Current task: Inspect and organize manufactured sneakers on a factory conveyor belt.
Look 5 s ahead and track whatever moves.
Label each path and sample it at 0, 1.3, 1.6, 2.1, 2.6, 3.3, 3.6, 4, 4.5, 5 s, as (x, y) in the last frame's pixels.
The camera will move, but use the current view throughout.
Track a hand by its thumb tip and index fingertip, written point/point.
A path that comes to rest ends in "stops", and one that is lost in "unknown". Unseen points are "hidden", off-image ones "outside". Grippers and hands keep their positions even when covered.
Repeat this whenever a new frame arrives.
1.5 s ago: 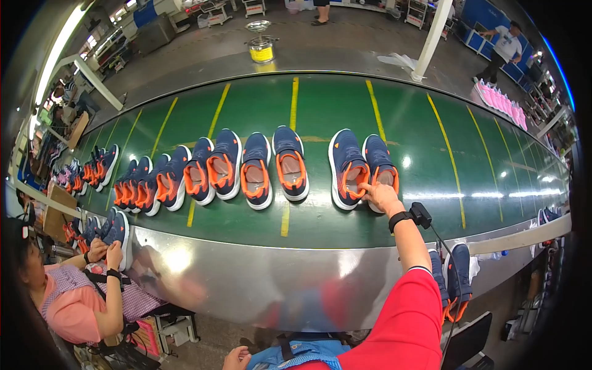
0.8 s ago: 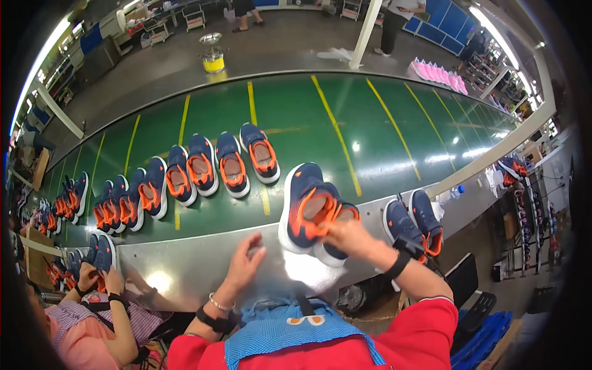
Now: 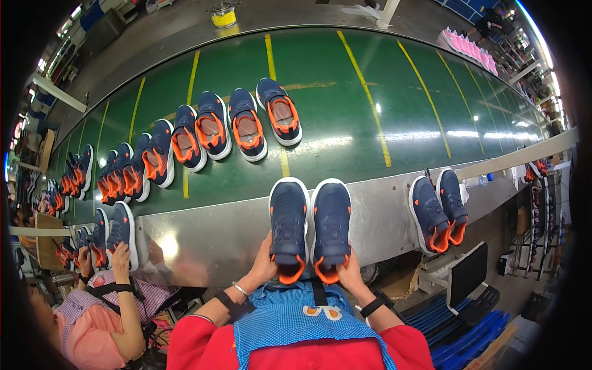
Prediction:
navy and orange sneaker: (289, 228) (273, 252) (271, 255) (290, 251) (266, 244) (263, 236) (271, 231) stops
navy and orange sneaker: (331, 229) (328, 235) (328, 235) (328, 235) (328, 235) (323, 240) (319, 239) (314, 242) stops
left hand: (284, 256)/(274, 230) (253, 271)/(250, 243) (256, 277)/(252, 250) (267, 276)/(264, 245) (255, 272)/(245, 241) (239, 242)/(250, 235) (251, 238)/(264, 234) (253, 237)/(265, 237) (256, 237)/(267, 235) (253, 234)/(266, 229)
right hand: (338, 260)/(343, 241) (314, 235)/(328, 205) (296, 211)/(299, 207) (336, 211)/(320, 213) (344, 248)/(358, 231) (338, 259)/(337, 245) (331, 257)/(330, 245) (328, 257)/(325, 246) (325, 254)/(322, 245) (330, 252)/(324, 241)

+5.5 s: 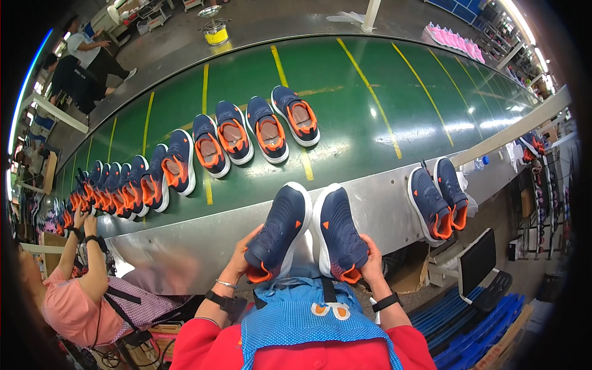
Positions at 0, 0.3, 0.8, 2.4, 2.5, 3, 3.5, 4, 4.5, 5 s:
navy and orange sneaker: (279, 231) (275, 232) (278, 227) (271, 239) (271, 238) (271, 231) (297, 226) (300, 224) (364, 222) (368, 227)
navy and orange sneaker: (339, 232) (344, 232) (329, 222) (325, 229) (326, 229) (333, 226) (336, 218) (342, 216) (395, 206) (396, 209)
left hand: (264, 245)/(265, 225) (256, 252)/(255, 232) (281, 257)/(284, 237) (251, 226)/(262, 230) (250, 225)/(262, 231) (244, 220)/(266, 222) (277, 226)/(289, 227) (297, 241)/(289, 228) (301, 224)/(297, 204) (302, 144)/(299, 121)
right hand: (352, 251)/(356, 236) (367, 252)/(368, 238) (341, 254)/(341, 237) (345, 223)/(342, 215) (344, 222)/(341, 216) (356, 213)/(342, 213) (356, 220)/(347, 218) (323, 255)/(336, 249) (384, 242)/(394, 237) (397, 246)/(399, 241)

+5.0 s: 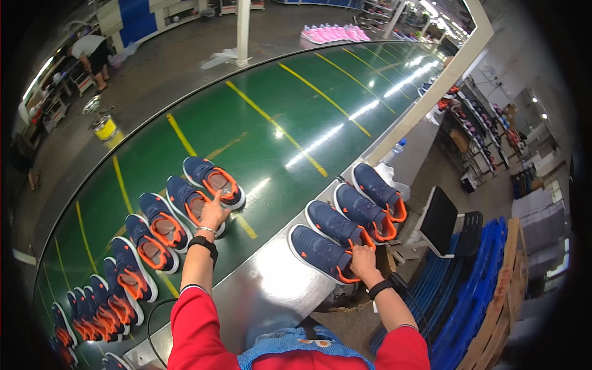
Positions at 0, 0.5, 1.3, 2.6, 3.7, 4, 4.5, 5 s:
navy and orange sneaker: (192, 203) (208, 278) (240, 312) (242, 317) (238, 321) (237, 323) (227, 336) (228, 337)
navy and orange sneaker: (214, 182) (240, 269) (275, 300) (278, 299) (283, 299) (285, 306) (281, 308) (275, 308)
left hand: (230, 211)/(218, 190) (246, 315)/(243, 304) (244, 334)/(240, 322) (246, 329)/(250, 323) (237, 336)/(239, 325) (234, 342)/(229, 330) (225, 357)/(202, 345) (235, 360)/(207, 352)
right hand: (355, 257)/(355, 252) (308, 293)/(311, 275) (297, 307)/(287, 299) (293, 307)/(283, 306) (305, 312)/(297, 303) (309, 312)/(299, 293) (313, 315)/(303, 298) (305, 317)/(297, 301)

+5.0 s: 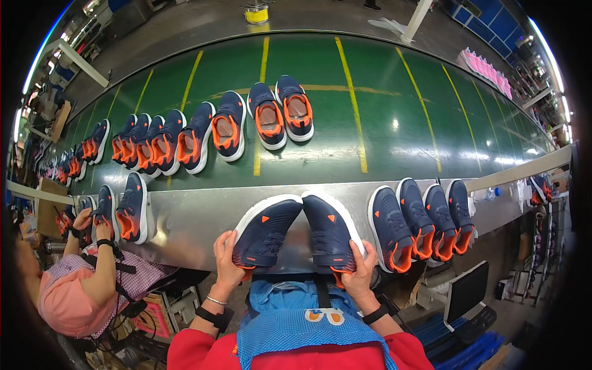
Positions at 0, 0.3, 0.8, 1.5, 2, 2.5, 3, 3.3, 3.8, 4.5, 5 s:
navy and orange sneaker: (265, 232) (273, 229) (273, 235) (264, 221) (268, 223) (268, 217) (279, 216) (280, 217) (277, 213) (439, 218) (439, 222)
navy and orange sneaker: (332, 234) (323, 228) (322, 233) (328, 223) (332, 225) (336, 224) (332, 221) (319, 218) (317, 212) (468, 212) (465, 216)
left hand: (250, 258)/(236, 232) (272, 263)/(252, 234) (257, 234)/(260, 226) (247, 215)/(255, 211) (249, 215)/(258, 211) (245, 215)/(261, 213) (254, 214)/(276, 217) (263, 221)/(273, 222) (266, 228)/(266, 218) (274, 226)/(278, 224) (280, 207)/(282, 202)
right hand: (342, 263)/(352, 242) (330, 261)/(346, 235) (339, 238)/(336, 229) (346, 220)/(339, 214) (352, 218)/(343, 215) (357, 220)/(343, 216) (353, 226)/(337, 224) (341, 228)/(341, 221) (296, 246)/(304, 242) (461, 239)/(463, 237) (449, 239)/(462, 235)

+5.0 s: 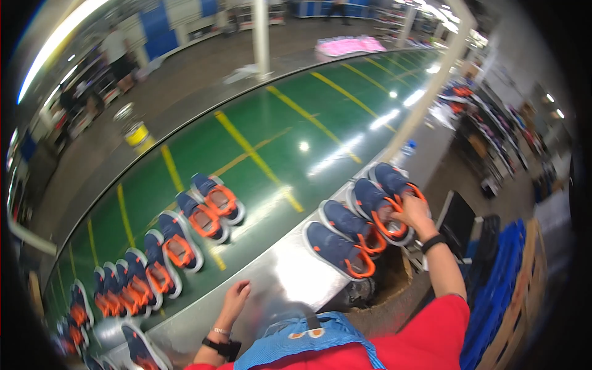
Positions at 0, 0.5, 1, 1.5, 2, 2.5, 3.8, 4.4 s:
navy and orange sneaker: (202, 217) (203, 214) (211, 234) (236, 288) (247, 288) (255, 293) (249, 297) (245, 302)
navy and orange sneaker: (218, 199) (223, 198) (240, 225) (268, 280) (286, 277) (293, 282) (298, 278) (294, 281)
left hand: (249, 286)/(249, 281) (235, 226)/(226, 210) (236, 265)/(232, 253) (249, 315)/(239, 301) (244, 311)/(245, 299) (252, 309)/(256, 302) (246, 317)/(234, 300) (244, 324)/(225, 308)
right hand: (396, 217)/(406, 205) (400, 220)/(408, 203) (310, 272)/(314, 253) (274, 302)/(283, 284) (303, 293)/(297, 287) (308, 300)/(300, 294) (315, 302)/(315, 275) (311, 305)/(319, 276)

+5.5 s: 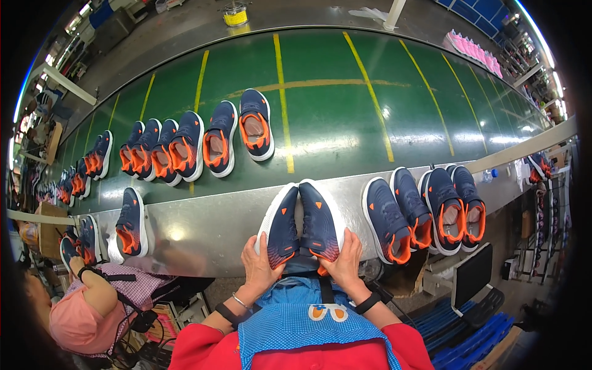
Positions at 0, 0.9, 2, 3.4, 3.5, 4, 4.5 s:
navy and orange sneaker: (321, 222) (330, 246) (321, 247) (432, 305) (431, 305) (440, 308) (454, 298)
left hand: (280, 265)/(262, 233) (346, 211)/(336, 189) (333, 216)/(327, 197) (435, 283)/(430, 268) (432, 286)/(427, 271) (434, 309)/(416, 303) (449, 300)/(431, 297)
right hand: (324, 256)/(348, 229) (313, 289)/(353, 258) (311, 292)/(343, 260) (465, 262)/(463, 261) (463, 255)/(461, 254) (442, 199)/(445, 197) (464, 196)/(465, 196)

